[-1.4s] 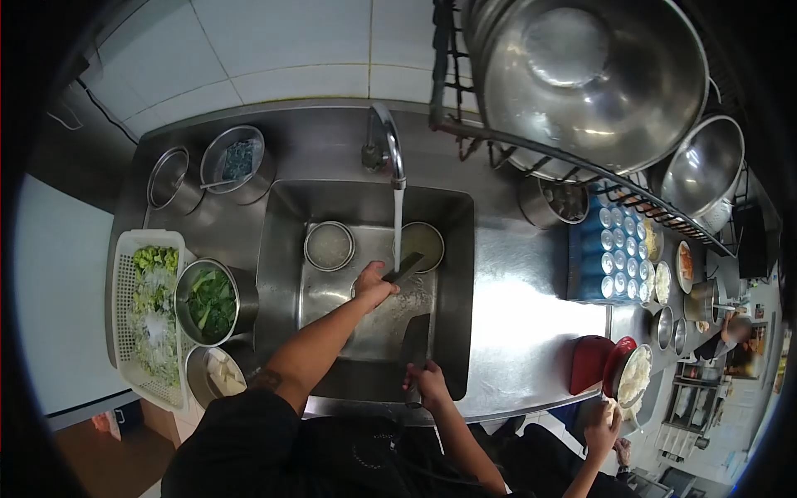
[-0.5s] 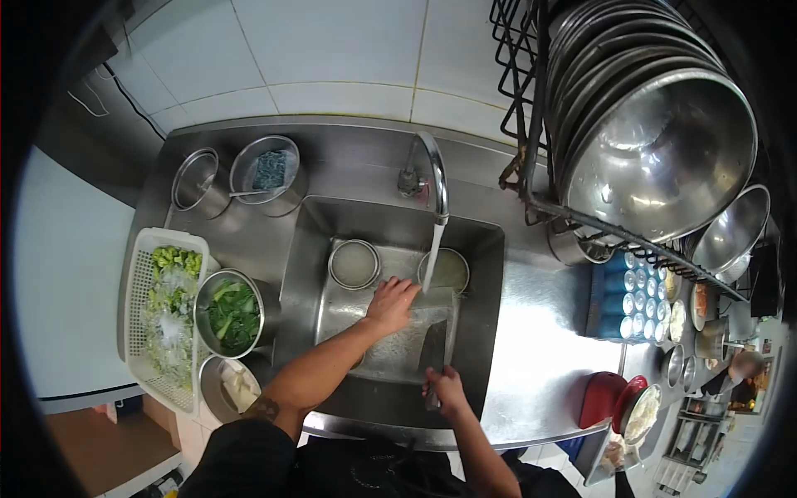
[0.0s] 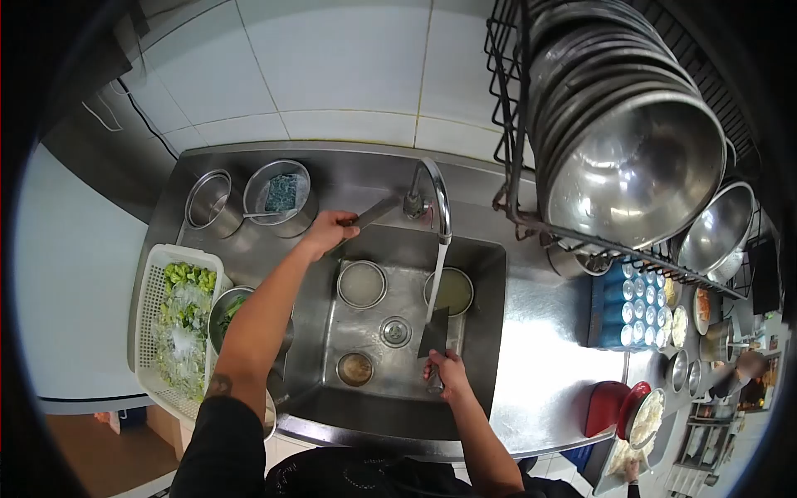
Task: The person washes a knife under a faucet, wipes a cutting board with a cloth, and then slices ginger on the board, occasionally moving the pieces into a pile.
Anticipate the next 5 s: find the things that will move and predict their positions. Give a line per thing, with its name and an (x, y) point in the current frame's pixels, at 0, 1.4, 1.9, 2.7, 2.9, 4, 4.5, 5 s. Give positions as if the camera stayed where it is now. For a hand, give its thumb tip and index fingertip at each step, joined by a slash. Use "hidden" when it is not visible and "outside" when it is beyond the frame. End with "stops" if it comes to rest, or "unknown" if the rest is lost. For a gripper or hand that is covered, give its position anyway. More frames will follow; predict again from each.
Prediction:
steel cleaver: (435, 336) (433, 304) (430, 330) (445, 339) (438, 353) outside outside hidden
dark sharpening stone: (371, 214) (420, 198) (420, 198) hidden hidden hidden hidden hidden
left hand: (358, 233)/(358, 221) (434, 297)/(436, 291) (431, 301)/(425, 298) (415, 238)/(417, 241) (398, 299)/(404, 305) outside outside outside
right hand: (430, 350)/(432, 353) (443, 349)/(440, 322) (431, 362)/(434, 337) (439, 376)/(439, 359) (440, 386)/(438, 384) outside outside outside

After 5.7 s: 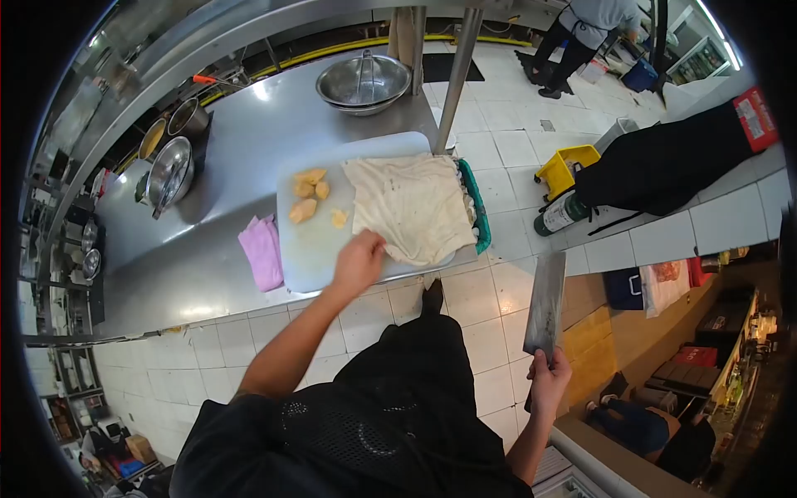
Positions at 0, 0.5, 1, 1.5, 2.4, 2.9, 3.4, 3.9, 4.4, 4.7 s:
steel cleaver: (544, 309) (537, 184) (538, 167) (524, 187) (537, 190) (520, 196) (517, 192) (536, 169) (518, 162) (509, 160)
cream cloth: (411, 207) (414, 186) (499, 141) (435, 184) (426, 126) (409, 193) (356, 129) (480, 225) (490, 234) (388, 204)
left hand: (378, 242)/(378, 239) (381, 184)/(364, 173) (493, 123)/(486, 101) (413, 183)/(400, 152) (424, 135)/(418, 106) (400, 198)/(395, 177) (352, 148)/(345, 134) (448, 211)/(450, 203) (471, 234)/(473, 230) (365, 208)/(370, 198)
right hand: (538, 349)/(537, 353) (541, 233)/(539, 235) (541, 210)/(541, 213) (531, 228)/(532, 232) (538, 233)/(537, 235) (528, 241)/(528, 243) (530, 237)/(529, 238) (538, 219)/(539, 220) (522, 213)/(524, 214) (522, 209)/(519, 197)

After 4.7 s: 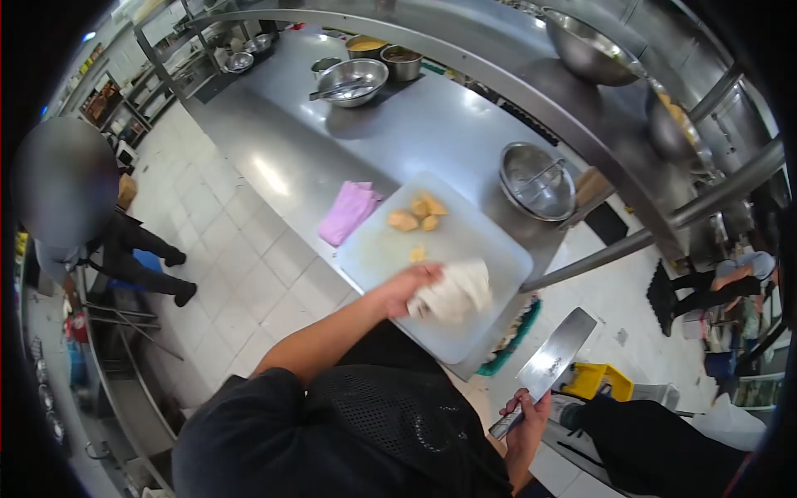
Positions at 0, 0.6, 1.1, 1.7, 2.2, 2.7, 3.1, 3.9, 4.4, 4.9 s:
steel cleaver: (554, 357) (485, 249) (430, 197) (490, 253) (497, 265) stops
cream cloth: (453, 291) (299, 185) (275, 143) (268, 155) stops
tan hand towel: hidden (574, 167) hidden hidden hidden hidden (595, 190) (647, 252) (657, 250) (638, 275)
left hand: (437, 276)/(449, 272) (304, 209)/(305, 190) (280, 166)/(275, 148) (337, 182)/(355, 187) (436, 201)/(442, 197) (606, 312)/(605, 310) (607, 304)/(607, 299) (626, 258)/(642, 264) (646, 283)/(658, 275) (624, 261)/(645, 252)
right hand: (525, 393)/(533, 383) (477, 308)/(494, 285) (350, 183)/(353, 179) (516, 281)/(525, 283) (602, 198)/(601, 195) (613, 236)/(620, 225) (598, 217)/(595, 208) (657, 285)/(644, 261) (657, 264)/(643, 250) (649, 261)/(645, 252)

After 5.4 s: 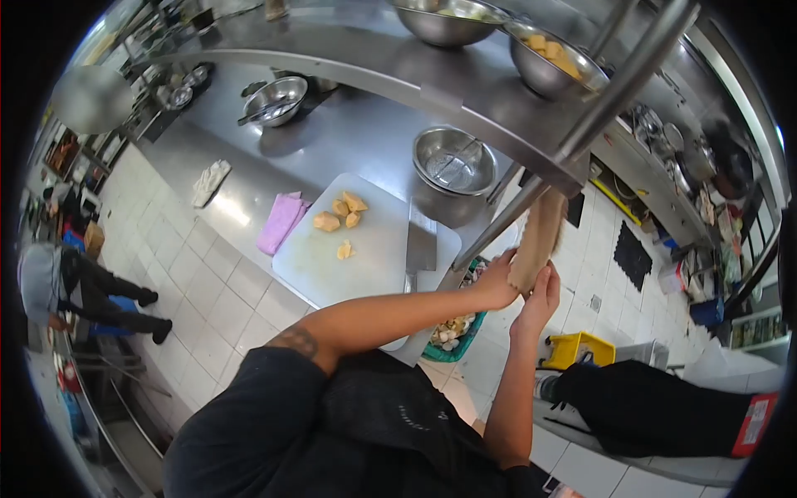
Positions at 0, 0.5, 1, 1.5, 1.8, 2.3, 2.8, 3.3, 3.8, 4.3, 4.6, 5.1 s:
steel cleaver: (421, 247) (421, 247) (421, 247) (418, 244) (402, 293) (412, 306) (396, 307) (359, 298) (353, 300) (354, 295) (343, 291) (345, 281)
tan hand towel: (539, 237) (485, 166) (485, 166) (485, 166) hidden hidden hidden hidden hidden hidden hidden hidden
oblong peeled ginger piece: (326, 222) (326, 222) (326, 222) (326, 222) (326, 222) (331, 214) (336, 206) (336, 279) (337, 282) stops
thin ginger slices: (345, 250) (345, 250) (346, 250) (346, 250) (362, 270) (378, 293) stops
left hand: (523, 285)/(530, 260) (445, 393)/(459, 391) (362, 234)/(371, 226) (335, 243)/(349, 238) (352, 266)/(366, 259) (342, 231)/(352, 224) (340, 217)/(350, 205) (324, 272)/(336, 265) (331, 279)/(342, 270) stops
right hand: (546, 268)/(546, 260) (224, 292)/(219, 262) (327, 235)/(336, 230) (408, 284)/(422, 266) (376, 334)/(395, 326) (383, 347)/(400, 339) (366, 349)/(384, 341) (338, 348)/(354, 337) (331, 349)/(348, 339) (337, 349)/(346, 343) (332, 352)/(345, 338) (332, 339)/(344, 324)

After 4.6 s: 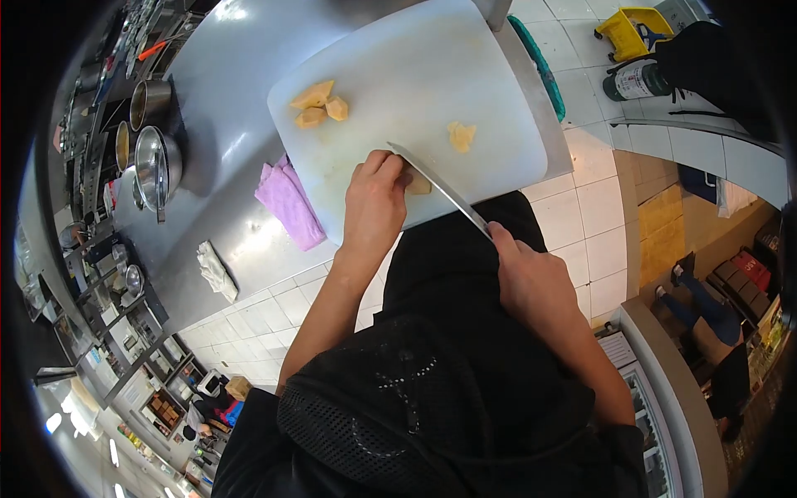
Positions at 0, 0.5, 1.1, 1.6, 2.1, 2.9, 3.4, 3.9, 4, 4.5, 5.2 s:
steel cleaver: (436, 184) (421, 170) (414, 164) (424, 187) (427, 191) (404, 161) (404, 162) (408, 171) (417, 193) (401, 162) (493, 150)
oblong peeled ginger piece: (412, 181) (414, 181) (414, 182) (411, 183) (410, 184) (413, 182) (412, 183) (412, 184) (412, 184) (412, 184) (378, 162)
left hand: (403, 178)/(406, 167) (401, 178)/(405, 169) (402, 179)/(403, 169) (401, 180)/(401, 172) (401, 179)/(401, 168) (398, 181)/(401, 170) (398, 180)/(400, 169) (398, 181)/(401, 172) (397, 182)/(398, 173) (398, 180)/(400, 172) (390, 180)/(377, 153)
right hand: (506, 261)/(500, 228) (489, 245)/(479, 215) (483, 239)/(474, 211) (496, 264)/(486, 232) (505, 281)/(496, 245) (474, 234)/(465, 204) (476, 233)/(466, 206) (483, 242)/(474, 213) (499, 270)/(490, 239) (472, 223)/(464, 205) (527, 234)/(526, 199)

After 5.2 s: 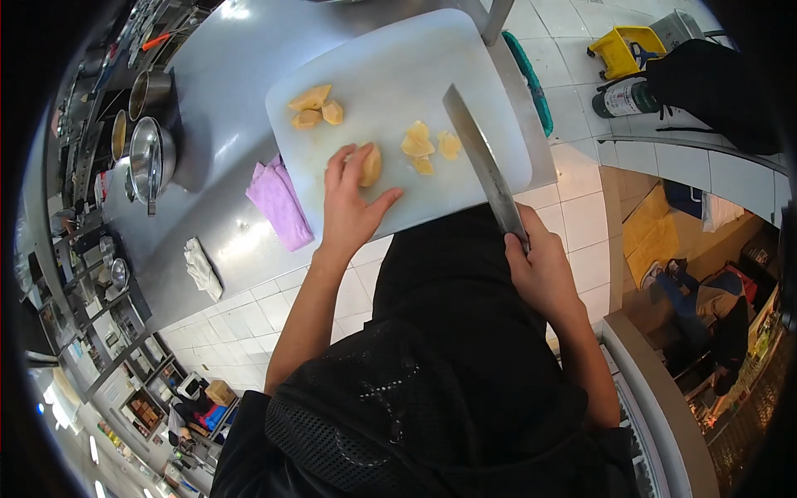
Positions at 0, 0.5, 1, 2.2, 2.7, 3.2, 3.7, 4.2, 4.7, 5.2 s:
steel cleaver: (479, 156) (515, 164) (479, 166) (442, 128) (447, 143) (435, 126) (438, 149) (433, 136) (468, 135) (478, 145)
oblong peeled ginger piece: (369, 166) (360, 169) (352, 173) stops
thin ginger slices: (448, 146) (448, 146) (448, 146) (444, 135) (445, 148) (443, 149) (438, 151) (418, 130) (421, 132) (420, 151)
left hand: (380, 183)/(369, 156) (398, 147)/(409, 128) (442, 153)/(453, 144) (440, 154)/(445, 145) (441, 156)/(444, 147) (437, 157)/(441, 148) (432, 160)/(435, 152) (430, 160)/(434, 151) (447, 161)/(452, 153) (411, 127)/(422, 121)
right hand: (510, 238)/(509, 205) (535, 242)/(537, 212) (527, 250)/(524, 217) (488, 209)/(488, 188) (487, 223)/(485, 195) (481, 208)/(480, 181) (479, 225)/(477, 201) (471, 206)/(473, 186) (494, 197)/(500, 180) (503, 210)/(507, 189)

